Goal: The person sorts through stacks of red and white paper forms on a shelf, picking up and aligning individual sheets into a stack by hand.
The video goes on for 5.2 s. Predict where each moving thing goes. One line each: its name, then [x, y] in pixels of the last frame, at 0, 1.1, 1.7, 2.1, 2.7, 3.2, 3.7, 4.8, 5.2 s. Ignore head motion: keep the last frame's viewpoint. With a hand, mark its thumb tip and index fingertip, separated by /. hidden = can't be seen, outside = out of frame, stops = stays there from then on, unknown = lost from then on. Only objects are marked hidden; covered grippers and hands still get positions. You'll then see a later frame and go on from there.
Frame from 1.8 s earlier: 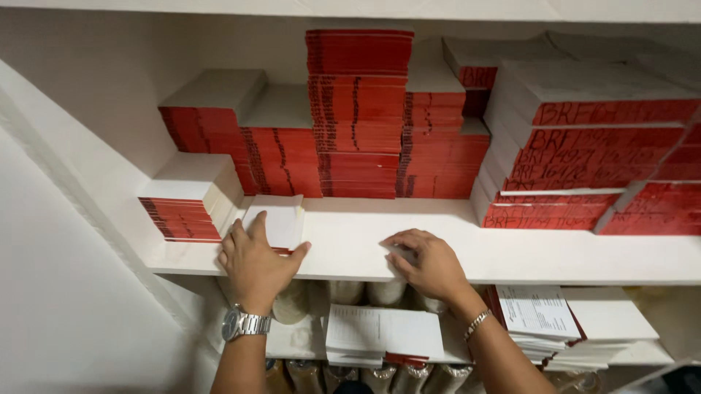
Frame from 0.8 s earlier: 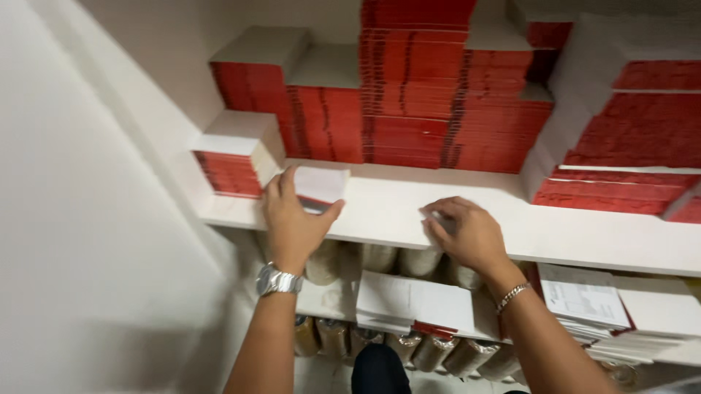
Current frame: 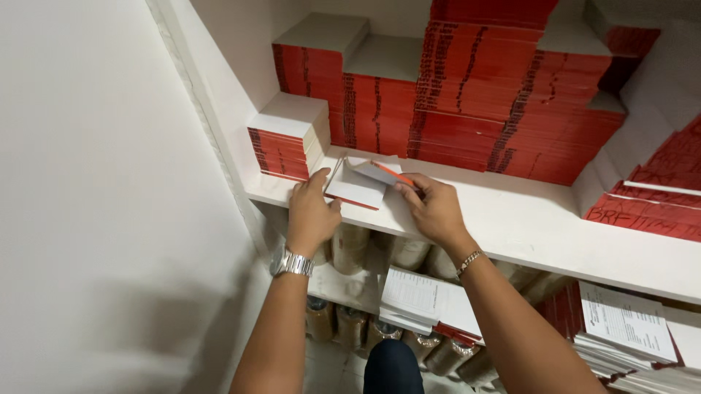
small bundle of white pads with red spines: [372, 177] [381, 185] [378, 221] [330, 269] [346, 265] [384, 290] [517, 235] outside outside
left hand: [339, 209]/[330, 175] [363, 201]/[359, 198] [329, 214]/[371, 211] [287, 256]/[324, 240] [298, 246]/[336, 246] [373, 305]/[381, 263] [502, 237]/[505, 202] outside outside
right hand: [400, 192]/[396, 184] [399, 199]/[396, 191] [398, 250]/[394, 237] [378, 209]/[384, 184] [383, 214]/[388, 208] [436, 314]/[429, 283] [535, 264]/[541, 245] outside outside

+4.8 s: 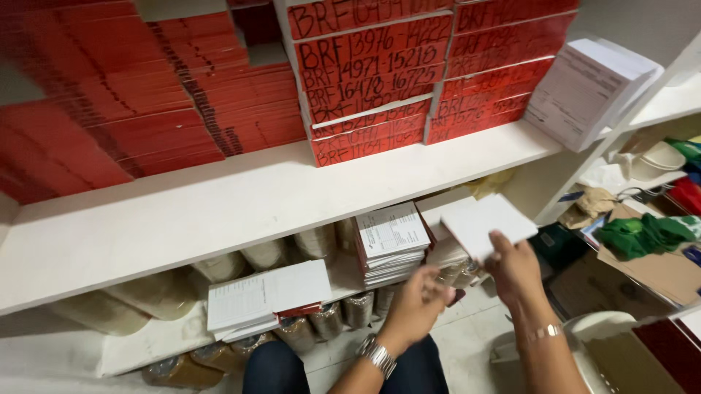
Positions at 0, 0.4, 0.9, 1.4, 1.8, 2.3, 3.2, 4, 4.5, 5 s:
small bundle of white pads with red spines: [489, 227] [467, 207] [459, 206] [459, 206] [459, 206] [459, 206] hidden hidden hidden hidden
printed form booklet: [257, 295] [257, 295] [257, 295] [232, 307] [205, 305] [217, 305] [212, 310] [216, 308] [215, 311] [206, 317]
left hand: [453, 298]/[443, 276] [378, 324]/[374, 310] [233, 337]/[230, 319] [220, 358]/[214, 353] [209, 329]/[217, 330] [221, 338]/[213, 317] [224, 333]/[217, 322] [213, 334]/[207, 325] [192, 353]/[187, 326] outside
right hand: [495, 238]/[498, 238] [464, 217]/[481, 218] [476, 211]/[494, 224] [305, 291]/[338, 285] [222, 345]/[226, 315] [267, 329]/[260, 308] [242, 339]/[226, 292] [246, 336]/[232, 292] [239, 341]/[220, 288] outside

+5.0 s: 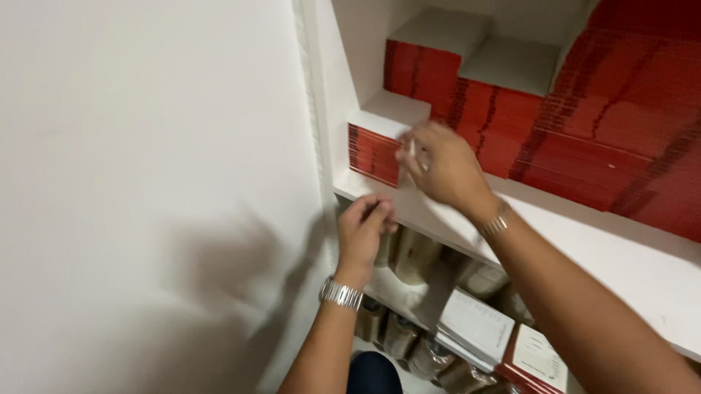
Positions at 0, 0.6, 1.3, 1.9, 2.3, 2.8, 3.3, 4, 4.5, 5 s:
thick bundle of white pads with red spines: [389, 114] [376, 111] [437, 153] [466, 190] [464, 194] [457, 191] [460, 191] [466, 188] [471, 191] [474, 194]
white pad with red spine: hidden hidden [385, 116] [385, 116] [393, 114] [391, 110] [461, 143] hidden hidden hidden
left hand: [387, 211]/[390, 207] [392, 178]/[393, 174] [422, 172]/[423, 168] [390, 164]/[404, 152] [383, 144]/[388, 136] [374, 138]/[379, 127] [445, 163]/[462, 146] [475, 221]/[479, 198] [450, 214]/[459, 204] [376, 157]/[387, 134]
right hand: [401, 164]/[403, 149] [377, 136]/[383, 122] [458, 186]/[473, 163] [487, 212]/[484, 187] [500, 187]/[477, 192] [498, 188]/[478, 193] [497, 188]/[484, 196] [487, 184]/[471, 190] [487, 204]/[503, 177] [500, 211]/[505, 180]

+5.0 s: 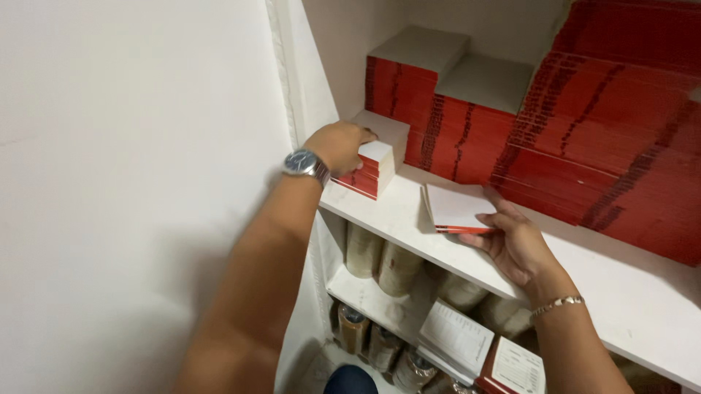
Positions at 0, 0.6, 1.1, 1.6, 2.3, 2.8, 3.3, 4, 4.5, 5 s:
white pad with red spine: [378, 134] [376, 131] [466, 159] hidden hidden hidden hidden hidden hidden hidden
white pad with red spine: hidden hidden [370, 136] [370, 136] [380, 137] [380, 137] [408, 139] hidden hidden hidden
left hand: [363, 170]/[374, 147] [371, 146]/[375, 138] [463, 166]/[467, 162] [488, 236]/[485, 212] [379, 177]/[380, 148] [376, 163]/[376, 148] [411, 153]/[405, 152] [470, 236]/[471, 212] [430, 186]/[441, 189] [368, 172]/[371, 163]
right hand: [484, 225]/[489, 194] [513, 197]/[488, 195] [518, 197]/[484, 193] [508, 197]/[487, 190] stops

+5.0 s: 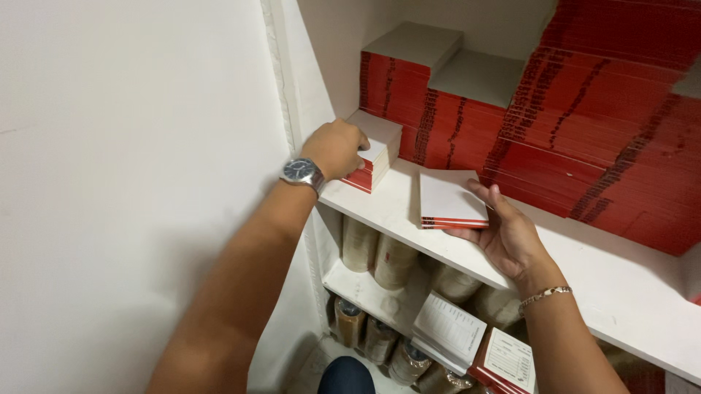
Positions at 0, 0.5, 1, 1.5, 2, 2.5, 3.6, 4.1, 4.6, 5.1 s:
thick bundle of white pads with red spines: [452, 199] [451, 199] [452, 199] [451, 194] [454, 196] [452, 196] [451, 197] [450, 197] [451, 193] [466, 205]
white pad with red spine: [373, 134] [368, 134] [430, 123] hidden hidden hidden hidden hidden hidden hidden
white pad with red spine: hidden hidden hidden [365, 137] [365, 137] [373, 137] [379, 137] [440, 185] hidden hidden
left hand: [361, 166]/[364, 157] [353, 146]/[352, 149] [416, 141]/[421, 135] [455, 217]/[451, 204] [426, 199]/[433, 196] [353, 165]/[364, 156] [382, 157]/[378, 151] [450, 212]/[450, 207] [451, 212]/[465, 196] [460, 227]/[433, 163]
right hand: [498, 192]/[473, 188] [496, 192]/[472, 189] [498, 192]/[472, 189] [495, 192]/[486, 177] [487, 197]/[469, 186] [486, 199]/[469, 188] [489, 197]/[469, 188] [492, 197]/[479, 183] [473, 211]/[469, 188] [496, 232]/[482, 164]

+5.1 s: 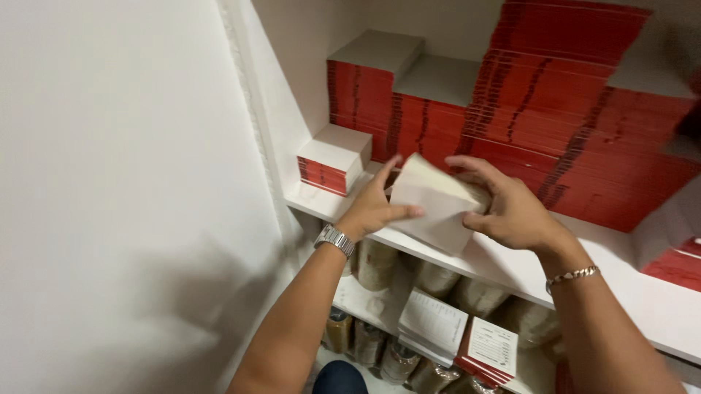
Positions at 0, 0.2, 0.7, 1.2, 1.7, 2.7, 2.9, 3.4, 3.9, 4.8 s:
thick bundle of white pads with red spines: [436, 204] [445, 211] [445, 208] [578, 308] outside outside outside hidden hidden hidden
white pad with red spine: [335, 147] [335, 147] [335, 147] [335, 147] [335, 147] [335, 147] [335, 147] [335, 147] [341, 151] [395, 170]
left hand: [431, 225]/[402, 166] [433, 223]/[421, 186] [436, 240]/[420, 189] [560, 332]/[623, 260] outside outside outside/[653, 379] [428, 252]/[435, 233] [332, 183]/[333, 168] [393, 194]/[393, 192]
right hand: [465, 228]/[447, 165] [477, 228]/[474, 165] [432, 239]/[458, 208] [581, 345]/[615, 316] outside outside outside [537, 260]/[537, 245] [389, 211]/[389, 197] [421, 178]/[398, 184]

